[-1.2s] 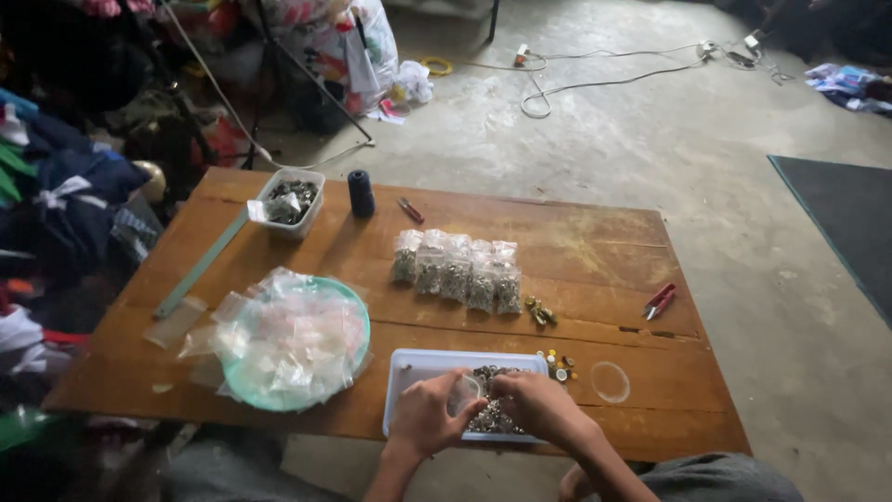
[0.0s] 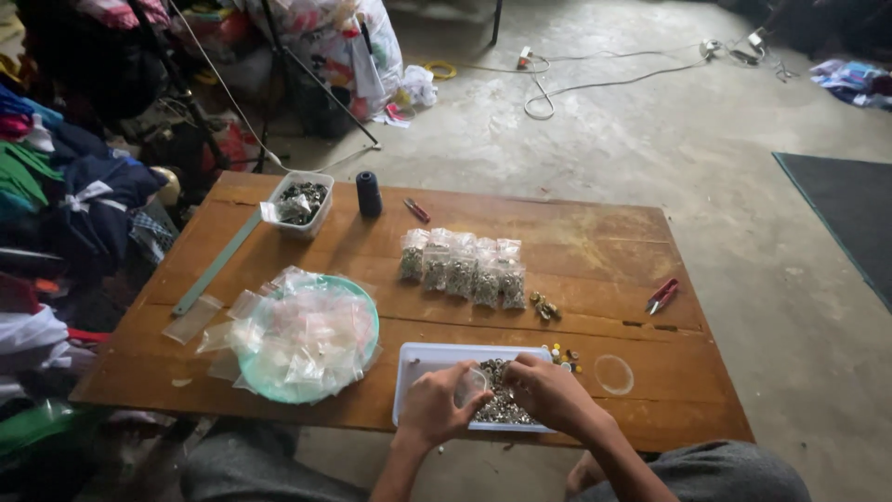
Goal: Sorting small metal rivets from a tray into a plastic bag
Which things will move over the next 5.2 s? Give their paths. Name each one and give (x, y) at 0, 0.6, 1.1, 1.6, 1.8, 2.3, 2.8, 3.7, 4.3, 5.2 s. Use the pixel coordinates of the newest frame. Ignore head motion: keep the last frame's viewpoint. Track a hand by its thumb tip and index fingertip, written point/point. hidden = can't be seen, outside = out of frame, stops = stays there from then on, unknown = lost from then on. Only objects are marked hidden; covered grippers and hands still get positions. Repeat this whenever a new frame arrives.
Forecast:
left hand: (490, 395)/(476, 363) (493, 401)/(485, 375) (481, 379)/(465, 363) (482, 380)/(466, 365) (481, 382)/(466, 365) (482, 383)/(466, 365) (494, 404)/(480, 375) stops
right hand: (510, 386)/(508, 385) (493, 391)/(483, 380) (488, 404)/(484, 396) (502, 393)/(504, 396) (505, 394)/(512, 398) (491, 384)/(487, 379) (489, 381)/(486, 380) (490, 385)/(494, 384) (499, 398)/(507, 400) (501, 383)/(507, 377)

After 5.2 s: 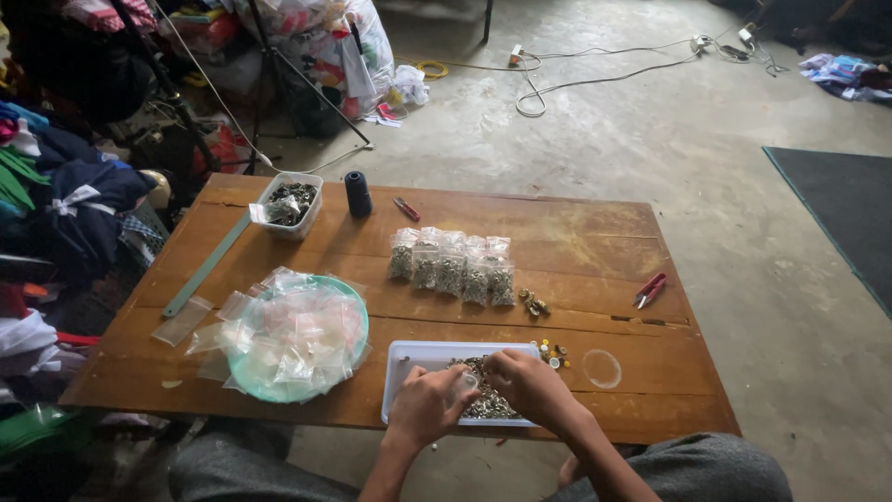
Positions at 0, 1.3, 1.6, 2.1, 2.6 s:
right hand: (488, 378)/(494, 373) (487, 379)/(489, 379) (498, 379)/(509, 380) (480, 377)/(477, 367) (475, 382)/(485, 381)

